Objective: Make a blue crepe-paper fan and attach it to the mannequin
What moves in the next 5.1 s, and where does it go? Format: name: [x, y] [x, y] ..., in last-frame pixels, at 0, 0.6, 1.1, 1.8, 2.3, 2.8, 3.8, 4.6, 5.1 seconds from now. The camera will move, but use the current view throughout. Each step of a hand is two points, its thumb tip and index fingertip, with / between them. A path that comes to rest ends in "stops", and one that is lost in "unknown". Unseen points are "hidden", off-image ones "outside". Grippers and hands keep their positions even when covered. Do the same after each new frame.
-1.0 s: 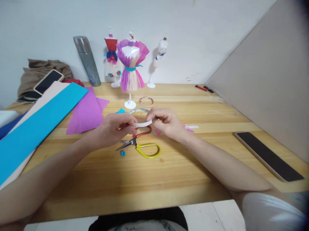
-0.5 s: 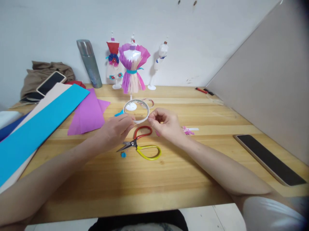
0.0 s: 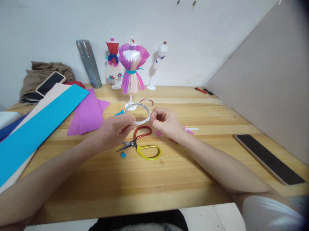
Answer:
white tape roll: [137, 114] [135, 103] [134, 99] [133, 100] [126, 92] [130, 97] [132, 99] [131, 97] [130, 96]
red and yellow scissors: [140, 144] [140, 144] [140, 144] [141, 146] [147, 137] [157, 123] [150, 134] [133, 150] [133, 150]
left hand: [132, 125]/[133, 130] [121, 108]/[118, 112] [120, 106]/[117, 110] [120, 104]/[117, 108] [113, 95]/[110, 102] [117, 102]/[114, 107] [117, 104]/[115, 108] [116, 104]/[113, 106] [117, 104]/[114, 106]
right hand: [150, 120]/[154, 122] [157, 113]/[162, 114] [156, 105]/[159, 111] [147, 145]/[134, 140] unknown

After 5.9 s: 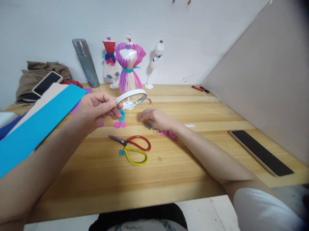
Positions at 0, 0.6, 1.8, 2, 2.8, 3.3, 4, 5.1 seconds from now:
white tape roll: [131, 99] [131, 99] [137, 112] [135, 109] [136, 113] [137, 112] [137, 115] [139, 120]
left hand: [117, 104]/[115, 108] [117, 105]/[115, 108] [131, 118]/[126, 120] [130, 115]/[126, 117] [129, 116]/[127, 119] [129, 117]/[123, 122] [135, 123]/[127, 125] [130, 119]/[124, 122]

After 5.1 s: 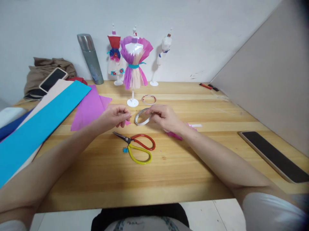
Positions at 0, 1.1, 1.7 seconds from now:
left hand: [134, 117]/[128, 120] [136, 122]/[131, 125] [139, 125]/[134, 128]
right hand: [155, 116]/[145, 117] [142, 120]/[139, 118] [144, 123]/[146, 127]

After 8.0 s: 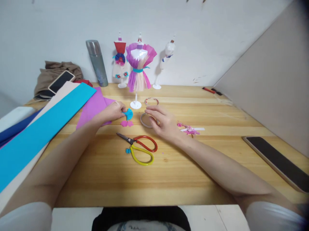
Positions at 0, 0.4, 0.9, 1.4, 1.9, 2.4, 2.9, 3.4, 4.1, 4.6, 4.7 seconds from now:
blue crepe-paper fan: [128, 114] [150, 117] [152, 111] [131, 91] [143, 102] [145, 106] [151, 113] [153, 120] [154, 121] [155, 117] [155, 117]
thin strip of tape: hidden [128, 108] [126, 107] [109, 103] [116, 114] [118, 117] [123, 121] [126, 127] stops
left hand: [125, 114]/[126, 115] [140, 118]/[139, 119] [142, 113]/[143, 114] [129, 97]/[127, 97] [137, 105]/[137, 107] [138, 108]/[138, 110] [142, 114]/[144, 115] [146, 119]/[146, 121] [147, 119]/[149, 117] [145, 119]/[147, 119] [145, 119]/[147, 120]
right hand: [150, 117]/[142, 112] [143, 123]/[143, 101] [148, 118]/[150, 98] [151, 117]/[149, 103] [147, 122]/[144, 111] [148, 120]/[146, 110] [143, 122]/[147, 126] [149, 114]/[150, 117] [147, 115]/[153, 121] [147, 122]/[145, 107] [146, 122]/[144, 109]

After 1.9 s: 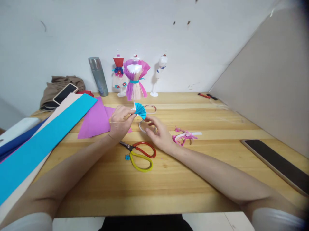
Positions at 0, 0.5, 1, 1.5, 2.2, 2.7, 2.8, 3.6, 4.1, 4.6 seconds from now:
blue crepe-paper fan: [140, 110] [142, 114] [147, 120] [150, 126] [150, 127] [151, 124] stops
thin strip of tape: [116, 122] [118, 124] [123, 128] [126, 134] [125, 133] [125, 133] [126, 134] [125, 133] [124, 132] [123, 127]
left hand: [135, 113]/[135, 115] [137, 115]/[137, 117] [140, 121]/[142, 122] [144, 126]/[145, 128] [145, 125]/[147, 124] [143, 126]/[146, 126] stops
right hand: [146, 128]/[142, 118] [146, 126]/[144, 117] [141, 129]/[146, 133] [146, 121]/[148, 124] [145, 122]/[151, 127] [145, 128]/[142, 114] [144, 128]/[142, 116] [144, 127]/[146, 125] [143, 127]/[146, 125] [148, 119]/[151, 124]

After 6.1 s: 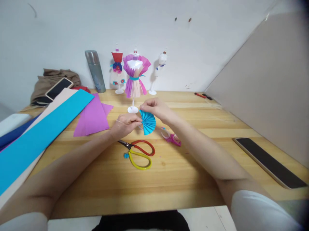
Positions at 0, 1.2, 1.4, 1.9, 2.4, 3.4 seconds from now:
blue crepe-paper fan: [148, 122] [135, 92] [134, 93] [130, 91] [132, 92] [146, 100]
thin strip of tape: [119, 121] [111, 98] [110, 95] [107, 93] [108, 94] [116, 91]
left hand: [141, 122]/[142, 123] [130, 94]/[130, 95] [128, 93]/[128, 94] [125, 92]/[125, 92] [126, 94]/[127, 94] [140, 101]/[138, 99]
right hand: [139, 107]/[147, 111] [147, 102]/[149, 108] [146, 103]/[149, 108] [145, 104]/[149, 109] [146, 104]/[151, 110] [146, 111]/[151, 115]

